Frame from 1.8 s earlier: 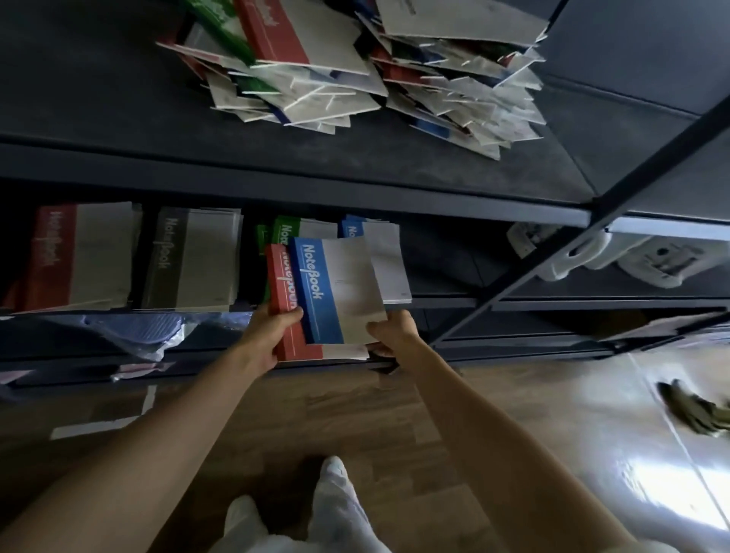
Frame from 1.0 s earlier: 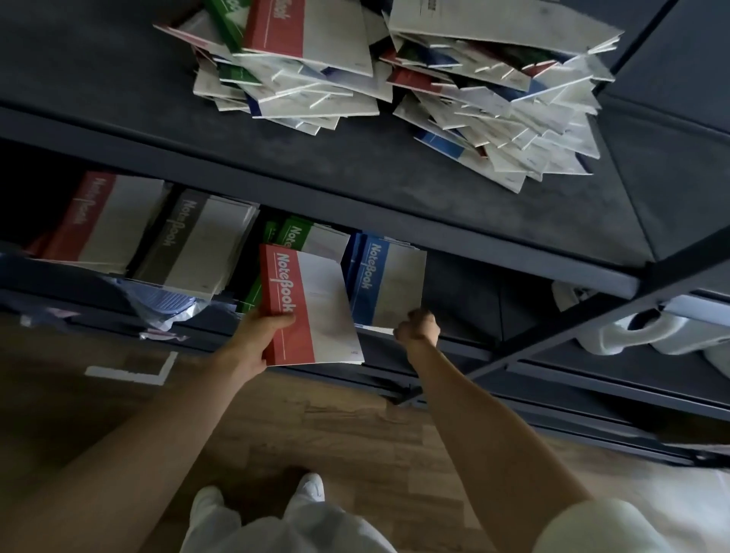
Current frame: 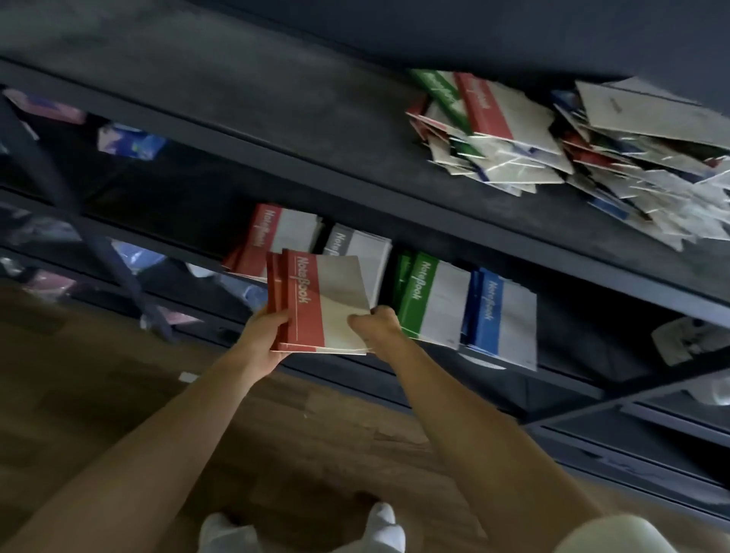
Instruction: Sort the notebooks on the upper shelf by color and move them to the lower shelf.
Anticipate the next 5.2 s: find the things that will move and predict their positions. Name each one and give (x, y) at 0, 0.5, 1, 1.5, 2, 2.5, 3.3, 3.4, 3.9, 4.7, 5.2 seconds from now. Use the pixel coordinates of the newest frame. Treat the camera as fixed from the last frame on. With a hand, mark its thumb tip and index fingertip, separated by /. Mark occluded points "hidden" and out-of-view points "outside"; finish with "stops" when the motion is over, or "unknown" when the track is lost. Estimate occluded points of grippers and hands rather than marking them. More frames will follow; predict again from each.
red notebook: (327, 301) (175, 245) (204, 195) (194, 177) (194, 177) (194, 177) hidden hidden hidden hidden hidden
red notebook: (277, 294) (173, 277) (158, 216) (156, 217) (203, 227) (234, 248) (255, 236) (259, 231) (277, 232) stops
left hand: (292, 312)/(301, 299) (183, 300)/(187, 276) (152, 246)/(156, 230) (151, 241)/(152, 229) (192, 267)/(202, 240) (227, 288)/(238, 256) (241, 256)/(262, 266) (245, 251)/(267, 261) (290, 299)/(270, 285) (259, 274)/(250, 194) (341, 234)/(332, 162)
right hand: (349, 319)/(356, 320) (274, 303)/(281, 301) (286, 268)/(300, 264) (292, 270)/(299, 276) (266, 315)/(299, 306) (295, 330)/(328, 319) (291, 308)/(309, 296) (295, 312)/(312, 298) (307, 321)/(331, 300) (313, 291)/(366, 244) (386, 235)/(443, 189)

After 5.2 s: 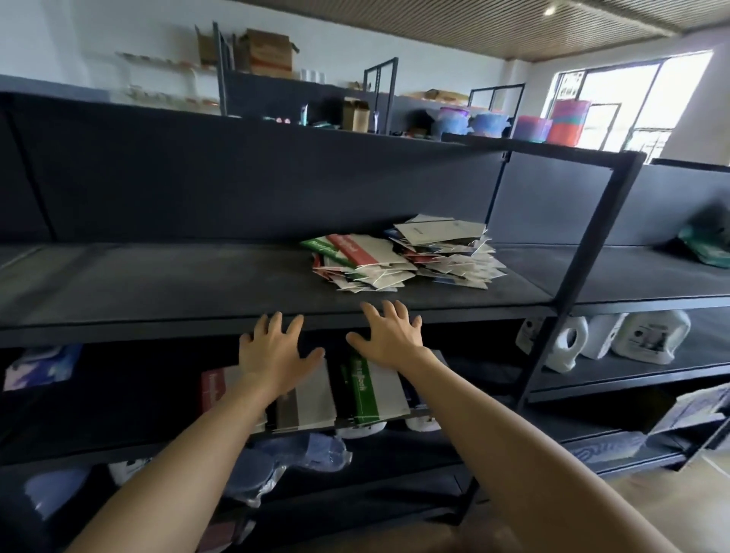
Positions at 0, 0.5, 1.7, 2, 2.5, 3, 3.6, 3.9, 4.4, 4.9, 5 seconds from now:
red notebook: (367, 250) (367, 250) (364, 246) (334, 236) (288, 253) (307, 250) (278, 228) hidden hidden hidden hidden
blue notebook: hidden hidden hidden (370, 234) (366, 239) (332, 205) (282, 247) (280, 247) (283, 279) (277, 284) (276, 285)
green notebook: (327, 249) (327, 249) (327, 249) (327, 249) (327, 249) (327, 249) (346, 246) (352, 244) (281, 260) (264, 263) (261, 264)
left hand: (322, 343)/(298, 307) (353, 284)/(334, 261) (336, 237)/(332, 252) (331, 231)/(345, 245) (291, 255)/(286, 255) (309, 246)/(305, 245) (286, 260)/(273, 261) (280, 258)/(270, 259) (282, 260)/(281, 257) (264, 260)/(263, 258) (261, 261)/(261, 258)
right hand: (348, 333)/(364, 299) (373, 274)/(382, 257) (360, 258)/(361, 252) (338, 240)/(334, 237) (363, 255)/(366, 252) (364, 215)/(367, 212) (331, 257)/(349, 259) (353, 251)/(349, 248) (318, 254)/(324, 254) (321, 262)/(333, 261) (327, 258)/(330, 258)

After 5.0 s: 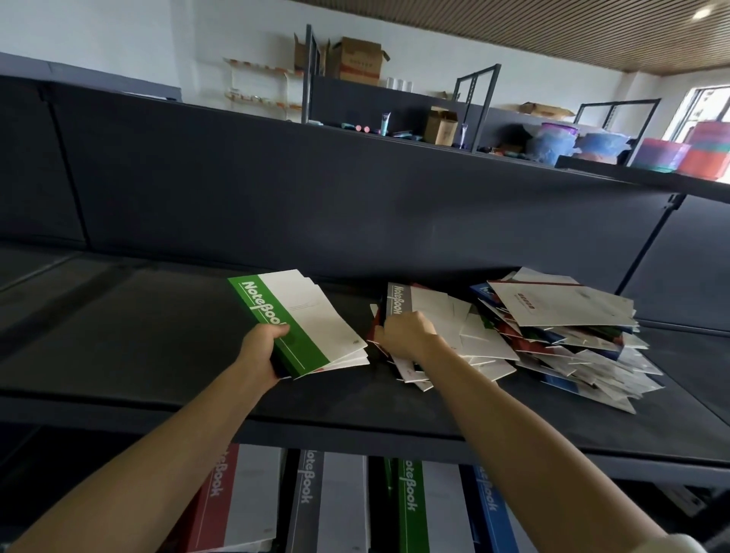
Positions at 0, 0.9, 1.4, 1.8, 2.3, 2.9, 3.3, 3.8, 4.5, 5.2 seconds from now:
blue notebook: (306, 377) (291, 392) (288, 419) outside outside outside outside outside outside outside
green notebook: (298, 322) (277, 327) (301, 355) (416, 525) outside outside outside outside outside (435, 514)
gray notebook: (420, 315) (311, 329) (372, 371) outside outside outside outside (327, 505) (346, 482) (346, 482)
left hand: (294, 328)/(296, 322) (304, 338)/(306, 333) (309, 355)/(317, 350) (411, 536)/(414, 508) outside outside outside outside outside outside
right hand: (388, 328)/(392, 325) (351, 355)/(366, 351) (387, 400)/(389, 386) outside/(509, 543) outside outside outside (353, 552)/(357, 545) outside (485, 545)/(490, 531)

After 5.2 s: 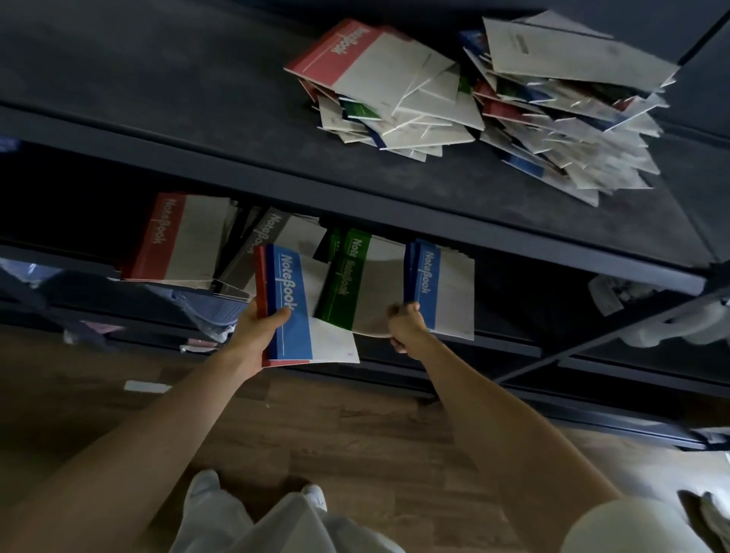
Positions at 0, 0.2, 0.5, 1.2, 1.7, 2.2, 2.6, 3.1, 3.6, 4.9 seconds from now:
red notebook: (261, 299) (251, 298) (230, 299) (233, 281) (336, 313) (386, 313) (379, 306) (344, 282) (183, 248) (174, 241)
blue notebook: (308, 308) (300, 304) (284, 304) (287, 295) (389, 320) (452, 307) (450, 291) (434, 297) stops
left hand: (292, 308)/(283, 298) (282, 307)/(272, 298) (265, 310)/(255, 299) (263, 307)/(255, 284) (344, 327)/(345, 305) (380, 331)/(372, 309) (370, 312)/(360, 301) (327, 290)/(327, 284) (172, 294)/(174, 261) (169, 290)/(143, 258)
right hand: (399, 309)/(411, 303) (405, 303)/(409, 295) (398, 314)/(403, 300) (310, 341)/(322, 341) (407, 368)/(413, 361) (479, 338)/(482, 333) (466, 336)/(471, 330) (421, 323)/(431, 303) (267, 293)/(283, 279) (219, 306)/(248, 281)

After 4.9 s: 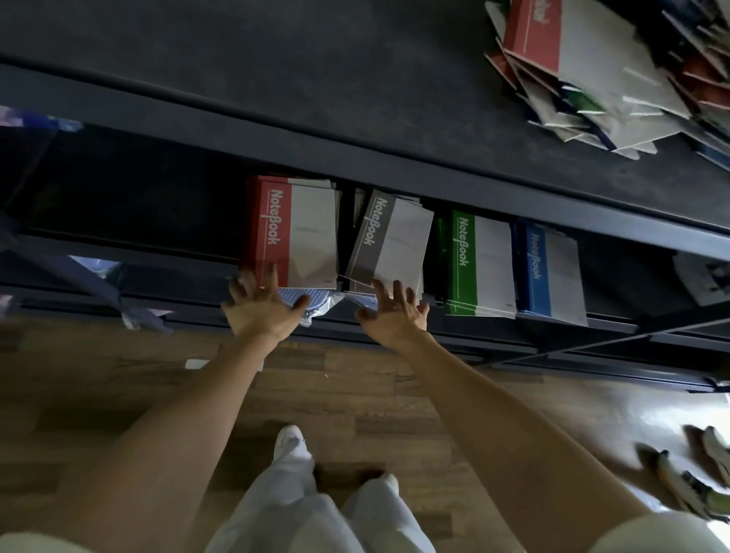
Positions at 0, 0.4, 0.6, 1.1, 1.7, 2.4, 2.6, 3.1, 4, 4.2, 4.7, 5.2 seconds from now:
red notebook: (567, 46) (567, 46) (567, 46) (567, 46) (567, 46) (593, 13) outside outside (467, 1) outside outside outside
left hand: (307, 293)/(269, 258) (359, 354)/(326, 306) (421, 390)/(388, 335) (688, 319)/(651, 216) (491, 58)/outside outside/(465, 18) outside/(520, 6) outside (458, 15)/outside outside (440, 26)/(426, 10) (434, 1)/outside
right hand: (359, 308)/(376, 277) (399, 358)/(413, 314) (464, 394)/(474, 349) (712, 307)/outside (560, 76)/(591, 41) (541, 56)/(546, 34) (538, 6)/outside (538, 50)/(562, 32) (573, 31)/(573, 7) outside outside (529, 28)/(534, 27)

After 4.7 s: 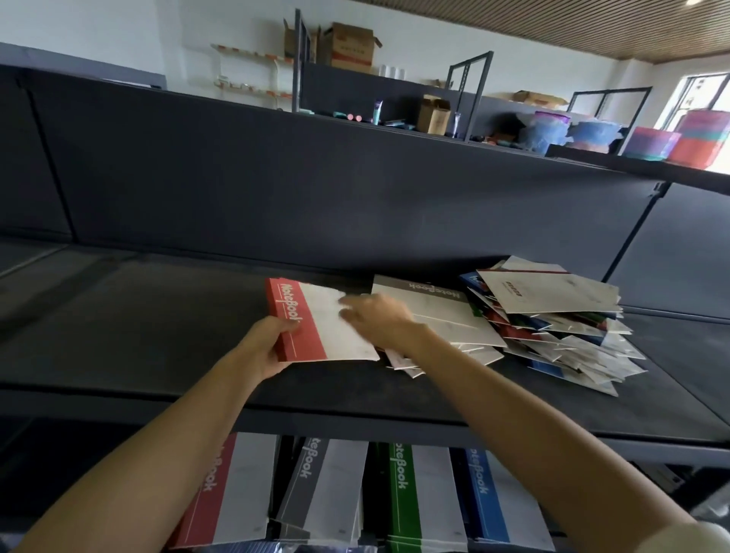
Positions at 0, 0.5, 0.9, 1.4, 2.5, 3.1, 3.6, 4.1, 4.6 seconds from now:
red notebook: (323, 320) (317, 309) (312, 307) (328, 314) (280, 312) (283, 305) (273, 310) (275, 310) (278, 314)
gray notebook: (433, 308) (433, 308) (434, 306) (364, 278) (332, 328) (307, 298) (282, 310) (285, 309) (287, 313)
green notebook: hidden hidden hidden (462, 317) (412, 309) (342, 331) (331, 325) (333, 323) (336, 328)
left hand: (305, 330)/(302, 318) (298, 319)/(301, 312) (295, 320)/(298, 311) (305, 316)/(311, 319) (308, 336)/(309, 326) (306, 317)/(315, 326) (300, 330)/(302, 319) (307, 329)/(307, 314) (310, 333)/(308, 318)
right hand: (341, 307)/(340, 302) (379, 311)/(388, 307) (382, 305)/(386, 299) (393, 293)/(391, 298) (400, 312)/(394, 306) (370, 361)/(347, 356) (399, 327)/(406, 319) (394, 330)/(411, 322) (394, 336)/(406, 319)

